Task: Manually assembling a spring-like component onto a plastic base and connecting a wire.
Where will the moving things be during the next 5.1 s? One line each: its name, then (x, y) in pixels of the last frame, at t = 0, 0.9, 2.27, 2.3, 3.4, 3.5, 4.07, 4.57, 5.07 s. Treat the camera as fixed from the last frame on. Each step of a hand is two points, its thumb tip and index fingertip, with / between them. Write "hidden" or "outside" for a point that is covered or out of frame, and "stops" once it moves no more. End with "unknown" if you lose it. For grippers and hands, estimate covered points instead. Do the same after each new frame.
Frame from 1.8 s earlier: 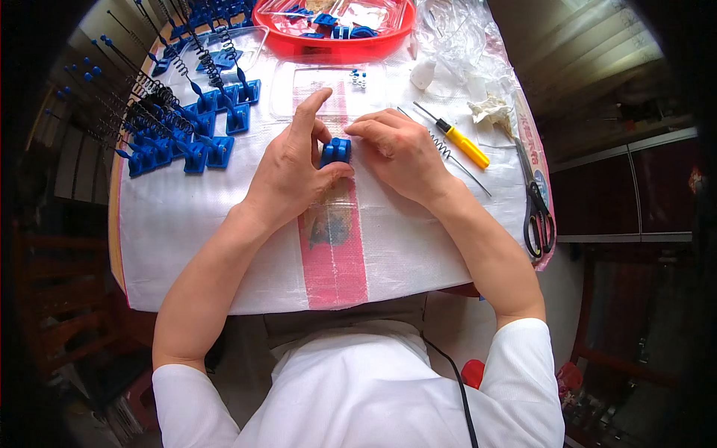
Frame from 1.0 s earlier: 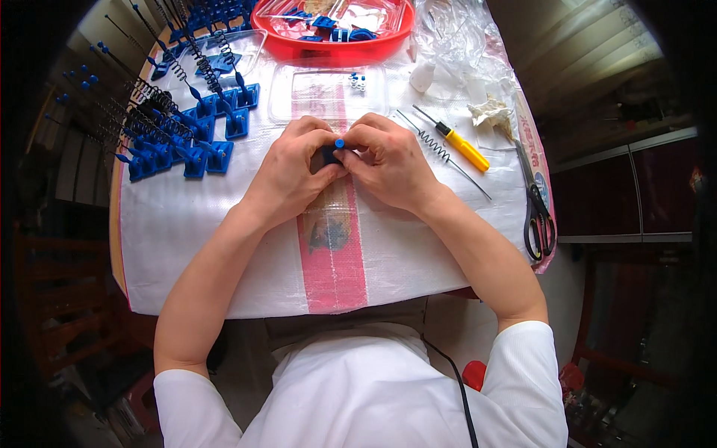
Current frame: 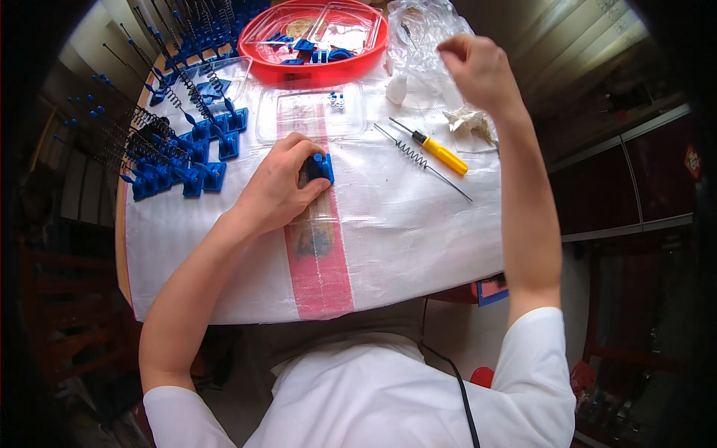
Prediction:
black coiled antenna wire: hidden (433, 36) (240, 129) (244, 128) (225, 142) (227, 142) (237, 144) (226, 154) (225, 152)
small white glue bottle: (397, 90) (397, 90) (420, 86) (425, 87) (425, 106) (424, 114) (435, 115) stops
left hand: (322, 183)/(323, 156) (321, 185)/(324, 148) (260, 129)/(274, 120) (262, 129)/(276, 121) (245, 134)/(265, 129) (244, 137)/(263, 131) (262, 136)/(275, 129) (243, 148)/(257, 136) (243, 147)/(258, 138)
right hand: (445, 51)/(442, 44) (453, 39)/(464, 49) (409, 92)/(427, 90) (416, 92)/(432, 89) (430, 111)/(425, 113) (429, 114)/(425, 118) (442, 115)/(439, 116) (442, 118)/(438, 120) (441, 118)/(441, 122)

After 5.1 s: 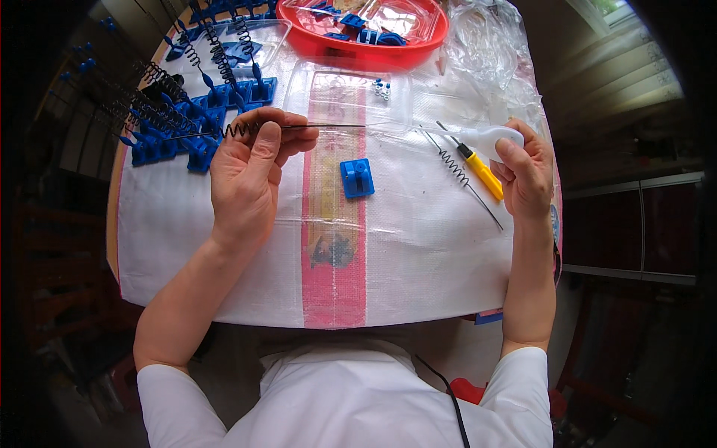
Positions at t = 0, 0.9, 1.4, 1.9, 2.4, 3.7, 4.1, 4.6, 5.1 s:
black coiled antenna wire: (245, 129) (244, 129) (244, 129) (243, 128) (247, 130) (283, 63) (283, 62) (320, 36) (343, 16)
small white glue bottle: (495, 141) (497, 141) (497, 141) (497, 141) (528, 128) (474, 99) (467, 100) hidden hidden
left hand: (268, 126)/(289, 117) (268, 126)/(289, 116) (269, 124)/(290, 116) (268, 125)/(289, 115) (276, 129)/(293, 117) (317, 88)/(321, 81) (319, 90)/(320, 84) (343, 72)/(338, 69) (362, 60)/(360, 54)
right hand: (501, 140)/(497, 143) (505, 141)/(496, 138) (506, 140)/(496, 139) (506, 139)/(498, 140) (536, 123)/(524, 121) (462, 100)/(464, 92) (458, 110)/(469, 104) (433, 93)/(431, 90) (388, 84)/(385, 77)

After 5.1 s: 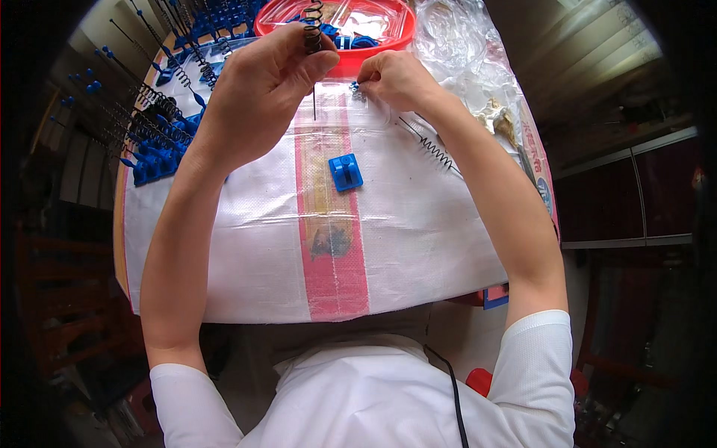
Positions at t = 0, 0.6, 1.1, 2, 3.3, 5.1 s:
black coiled antenna wire: (313, 27) (297, 17) outside (344, 5) (345, 11) hidden
left hand: (334, 62)/(332, 58) (315, 32)/(318, 39) outside outside outside/(359, 2) unknown
right hand: (366, 85)/(363, 79) (358, 79)/(353, 74) (367, 80)/(358, 72) (367, 88)/(345, 87) unknown

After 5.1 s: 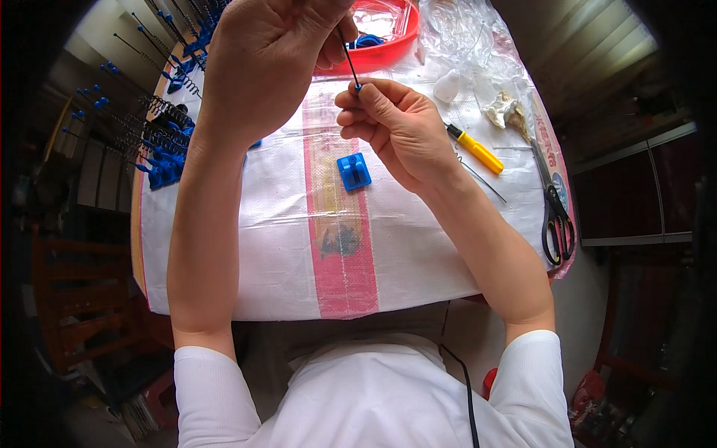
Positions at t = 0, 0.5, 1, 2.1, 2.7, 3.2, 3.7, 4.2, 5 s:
black coiled antenna wire: hidden hidden hidden (344, 21) (344, 17) (290, 6) (418, 90) (421, 110) (426, 111)
tiny blue tip cap: hidden (359, 87) hidden (362, 88) (366, 82) (338, 69) (408, 163) (406, 170) hidden
crumpled white tissue: (499, 110) (499, 110) (499, 110) (499, 110) (499, 110) (518, 108) (531, 107) (428, 169) (413, 171)

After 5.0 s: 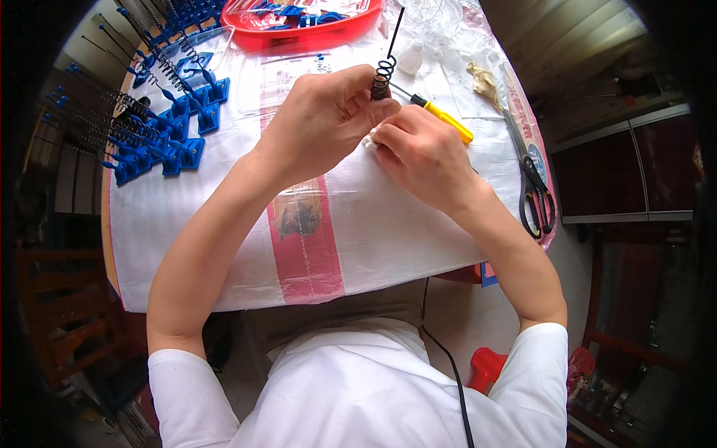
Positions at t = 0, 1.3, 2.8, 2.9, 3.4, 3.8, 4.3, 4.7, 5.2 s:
black coiled antenna wire: (383, 78) (372, 71) (375, 75) (376, 76) (377, 77) (378, 80) (370, 64) (248, 14) (233, 82)
tiny blue tip cap: hidden (360, 139) (362, 138) (363, 139) (363, 139) (363, 139) (362, 132) (341, 64) (367, 45)
crumpled white tissue: (371, 140) (486, 80) (477, 104) stops
left hand: (385, 108)/(378, 106) (377, 105)/(374, 104) (384, 106)/(382, 104) (385, 107)/(383, 104) (385, 109)/(383, 106) (384, 111)/(382, 108) (380, 99)/(379, 94) (272, 26)/(298, 16) (247, 67)/(267, 51)
right hand: (387, 147)/(390, 143) (488, 89)/(492, 87) (397, 93)/(382, 76) (395, 96)/(380, 79) (394, 96)/(378, 86) (395, 96)/(382, 84) (400, 91)/(387, 74) (401, 78)/(390, 70) (313, 81)/(295, 74)

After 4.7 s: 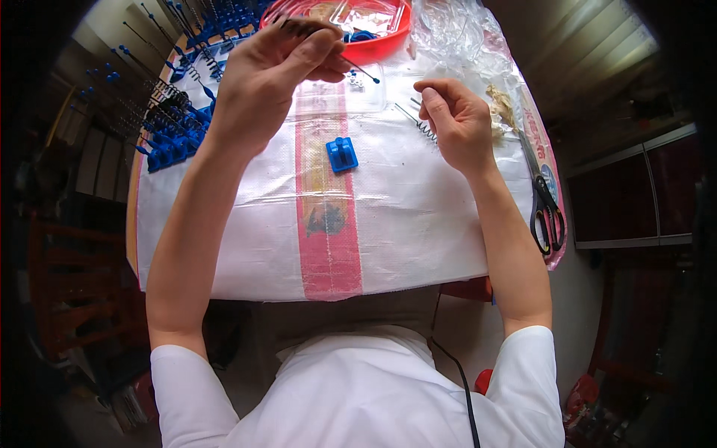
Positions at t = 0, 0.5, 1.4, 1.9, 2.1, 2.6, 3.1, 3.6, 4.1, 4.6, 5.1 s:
black coiled antenna wire: (298, 28) (278, 87) (325, 82) (286, 75) (290, 77) (293, 95) (278, 104) (278, 102) (259, 90) (248, 89) (261, 90)
tiny blue tip cap: (376, 81) (398, 66) outside outside outside (272, 2) (246, 19) (246, 16) (187, 35) (105, 85) (124, 71)
blue plastic connector sleeve: hidden hidden hidden hidden hidden hidden hidden hidden (307, 23) (345, 113) (341, 117)
left hand: (319, 41)/(341, 35) (292, 75)/(310, 63) (322, 107)/(318, 88) (296, 85)/(304, 83) (305, 91)/(315, 87) (301, 113)/(309, 103) (288, 118)/(295, 110) (287, 116)/(294, 107) (273, 101)/(280, 85) (264, 98)/(280, 82) (268, 101)/(288, 84)
right hand: (426, 97)/(417, 89) (351, 93)/(334, 86) (345, 49)/(345, 55) (353, 163)/(347, 136) (339, 155)/(340, 140) (366, 114)/(362, 97) (253, 63)/(255, 60) (259, 75)/(257, 70) (310, 39)/(305, 27) (347, 122)/(342, 109) (344, 126)/(335, 113)

